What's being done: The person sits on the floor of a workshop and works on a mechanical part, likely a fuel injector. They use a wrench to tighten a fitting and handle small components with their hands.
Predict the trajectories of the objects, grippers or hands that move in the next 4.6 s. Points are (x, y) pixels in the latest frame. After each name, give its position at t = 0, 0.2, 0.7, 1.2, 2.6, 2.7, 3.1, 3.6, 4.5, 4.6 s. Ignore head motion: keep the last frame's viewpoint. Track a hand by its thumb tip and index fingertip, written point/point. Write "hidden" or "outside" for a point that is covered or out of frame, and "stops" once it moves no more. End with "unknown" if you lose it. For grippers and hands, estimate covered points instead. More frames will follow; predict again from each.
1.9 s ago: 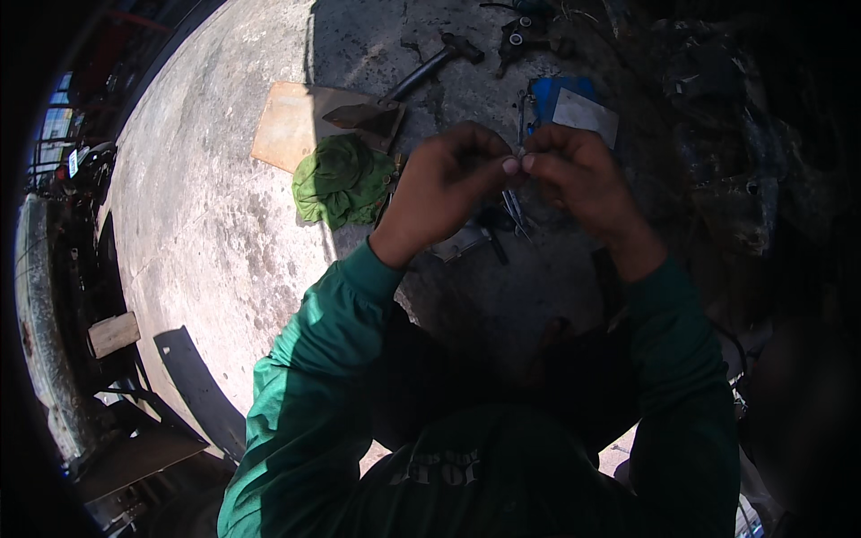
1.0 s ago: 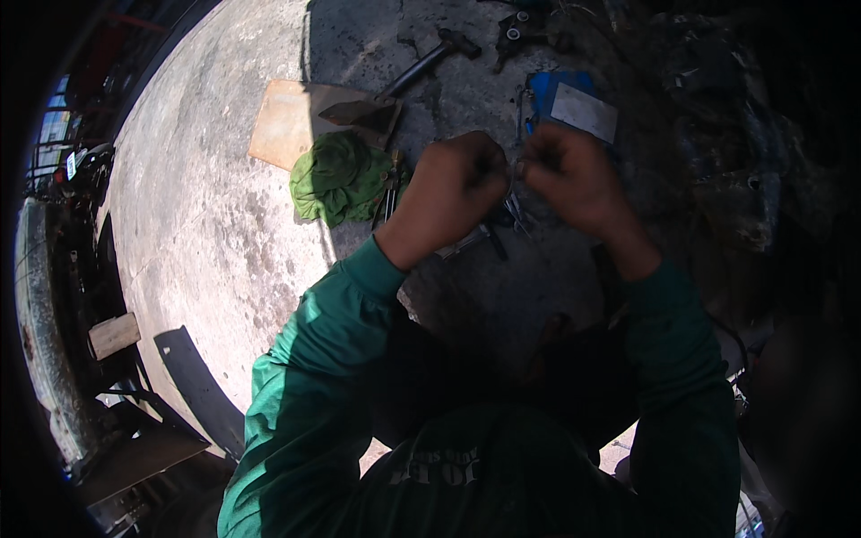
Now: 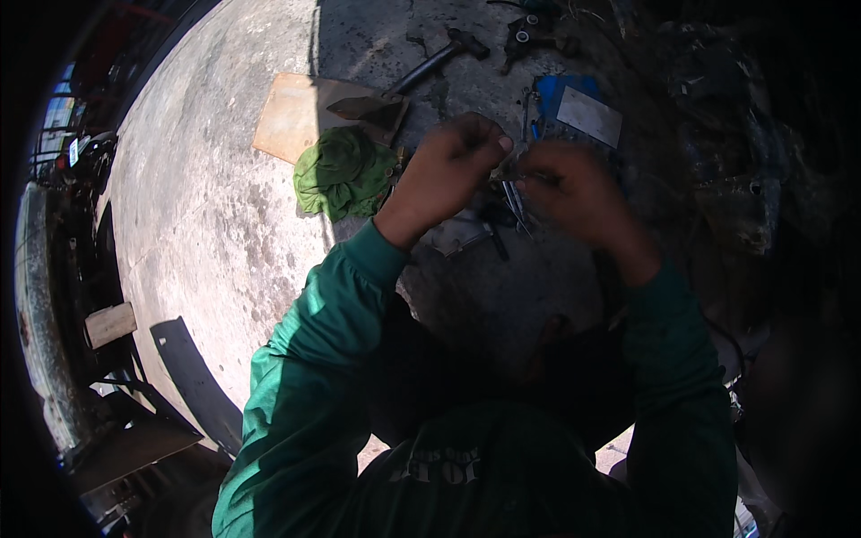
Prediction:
small clear plastic bag: (509, 165) (521, 141) (528, 134) (526, 141) (539, 160) (551, 184) hidden hidden hidden hidden
left hand: (502, 144)/(498, 147) (502, 133)/(506, 133) (507, 144)/(500, 124) (505, 144)/(502, 124) (529, 178)/(523, 169) (543, 198)/(539, 186) (562, 229)/(561, 210) (559, 173)/(542, 152) (466, 153)/(467, 143) (462, 150)/(461, 137)
right hand: (525, 184)/(519, 172) (532, 167)/(530, 153) (543, 157)/(536, 144) (545, 154)/(532, 143) (557, 154)/(553, 145) (568, 147)/(562, 140) (563, 145)/(551, 147) (571, 134)/(557, 133) (534, 131)/(521, 131) (526, 134)/(516, 131)

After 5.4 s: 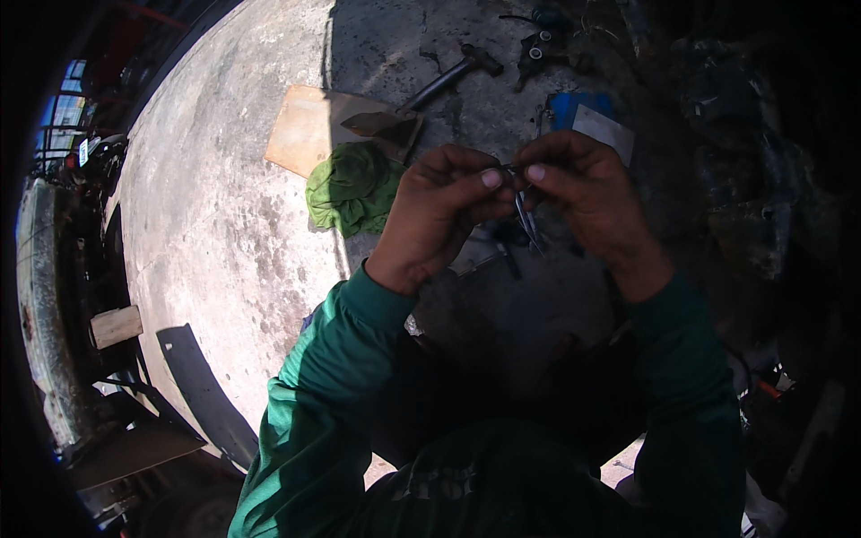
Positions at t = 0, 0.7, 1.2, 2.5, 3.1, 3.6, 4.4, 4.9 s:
thin dark metal pin component: (511, 168) (523, 182) (520, 173) (524, 165) (527, 164) (530, 155) stops
left hand: (488, 171)/(487, 163) (506, 190)/(505, 175) (506, 191)/(502, 178) (524, 179)/(518, 182) (528, 178)/(528, 163) (523, 177)/(523, 137) (519, 174)/(525, 139) (521, 168)/(518, 161)
right hand: (534, 170)/(524, 157) (543, 174)/(526, 170) (540, 164)/(530, 156) (539, 164)/(534, 151) (539, 164)/(531, 154) (544, 159)/(535, 142) (538, 157)/(531, 145) (535, 156)/(528, 145)

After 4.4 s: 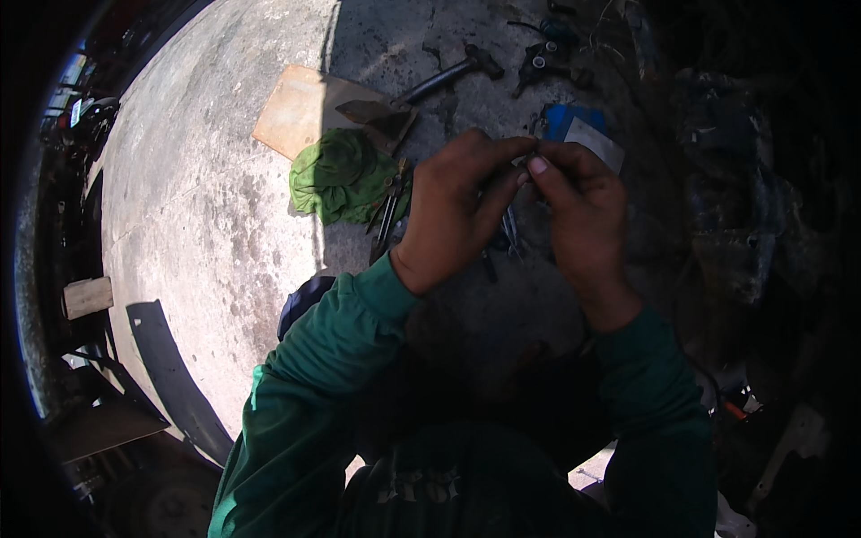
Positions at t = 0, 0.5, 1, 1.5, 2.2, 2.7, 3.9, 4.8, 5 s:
thin dark metal pin component: (527, 157) (524, 156) (523, 155) (525, 159) (526, 178) (522, 163) (523, 171) stops
left hand: (515, 177)/(526, 143) (518, 172)/(515, 164) (520, 166)/(517, 154) (514, 170)/(511, 157) (506, 190)/(504, 173) (499, 170)/(497, 158) (503, 180)/(500, 173) (499, 181)/(498, 166) (499, 180)/(499, 165)
right hand: (536, 163)/(530, 150) (533, 161)/(528, 150) (533, 158)/(524, 149) (540, 164)/(528, 145) (539, 183)/(531, 163) (541, 177)/(535, 155) (539, 181)/(538, 165) stops

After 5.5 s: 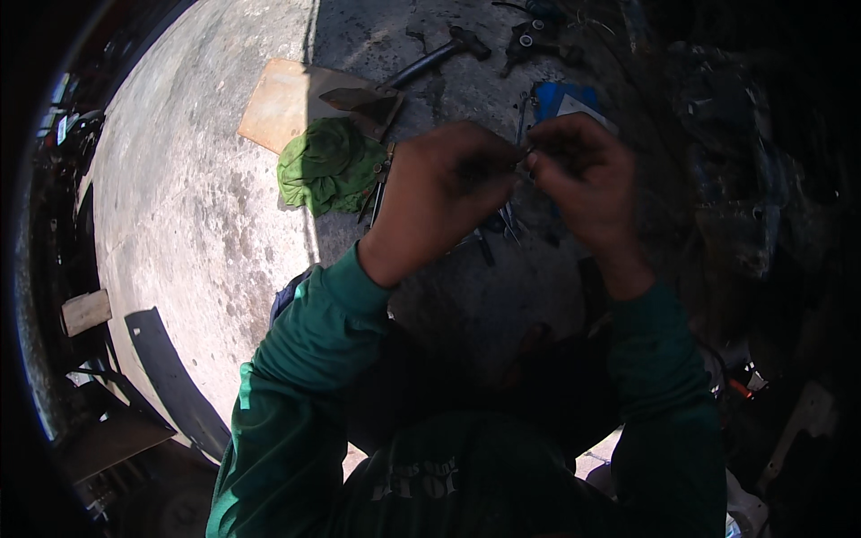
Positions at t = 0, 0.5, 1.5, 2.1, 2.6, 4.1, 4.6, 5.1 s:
thin dark metal pin component: (525, 153) (517, 155) (518, 152) (508, 147) stops
left hand: (506, 181)/(507, 158) (508, 178)/(505, 150) (507, 173)/(507, 151) (495, 156)/(493, 136) (494, 156)/(491, 133) (493, 156)/(491, 147) stops

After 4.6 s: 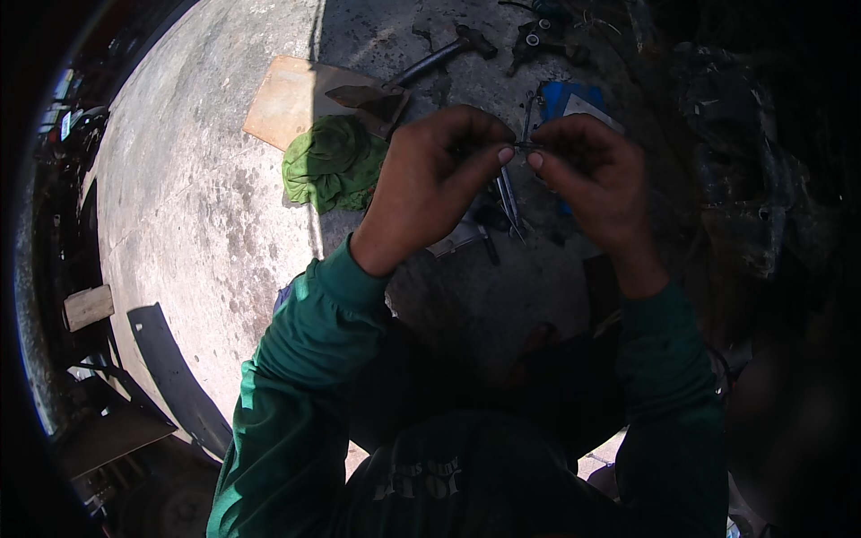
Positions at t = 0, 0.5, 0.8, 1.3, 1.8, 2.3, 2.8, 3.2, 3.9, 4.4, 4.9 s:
thin dark metal pin component: (522, 145) (522, 145) (523, 146) (523, 143) (523, 141) (523, 140) (519, 146) (523, 152) (520, 160) stops
left hand: (500, 153)/(499, 141) (504, 151)/(502, 143) (505, 152)/(503, 143) (503, 150)/(507, 133) (503, 149)/(504, 132) (502, 149)/(498, 133) (500, 157)/(500, 141) (504, 159)/(503, 146) (509, 168)/(508, 156) (505, 164)/(503, 157) (510, 171)/(507, 163)
right hand: (537, 157)/(536, 139) (535, 160)/(535, 139) (535, 160)/(535, 138) (537, 159)/(538, 139) (539, 157)/(540, 137) (540, 155)/(541, 138) (540, 162)/(538, 148) (540, 163)/(538, 149) (532, 170)/(530, 154) (535, 170)/(534, 149) (533, 175)/(533, 157)

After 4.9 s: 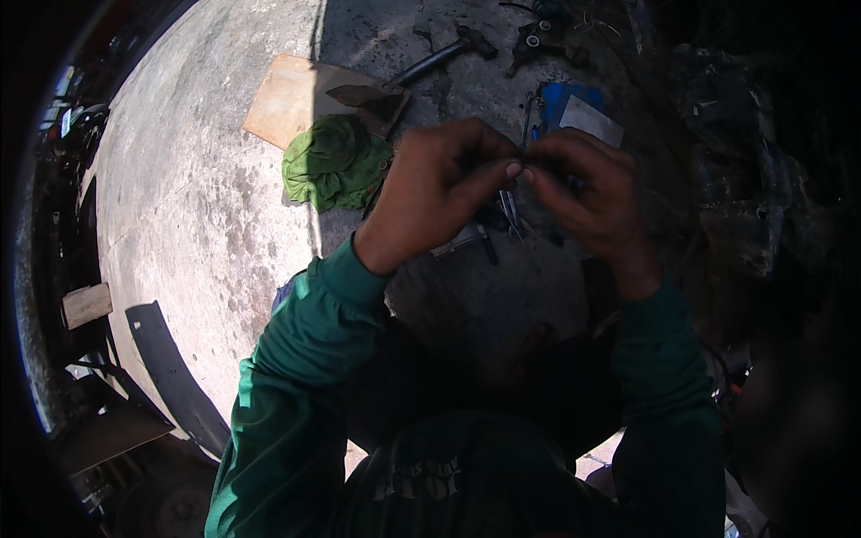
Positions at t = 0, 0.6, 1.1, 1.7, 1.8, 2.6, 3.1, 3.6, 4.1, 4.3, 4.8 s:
left hand: (508, 169)/(505, 161) (507, 165)/(503, 159) (511, 166)/(507, 169) (506, 168)/(505, 154) (506, 167)/(504, 151) (512, 174)/(508, 154) (511, 172)/(507, 156) (508, 173)/(511, 153) (501, 152)/(510, 141) (499, 148)/(508, 140) (516, 163)/(517, 146)
right hand: (531, 173)/(531, 155) (530, 171)/(532, 155) (528, 176)/(530, 161) (533, 173)/(534, 154) (534, 172)/(535, 154) (533, 178)/(538, 162) (532, 174)/(534, 156) (537, 168)/(535, 154) (538, 160)/(534, 144) (537, 157)/(534, 138) (537, 159)/(530, 135)

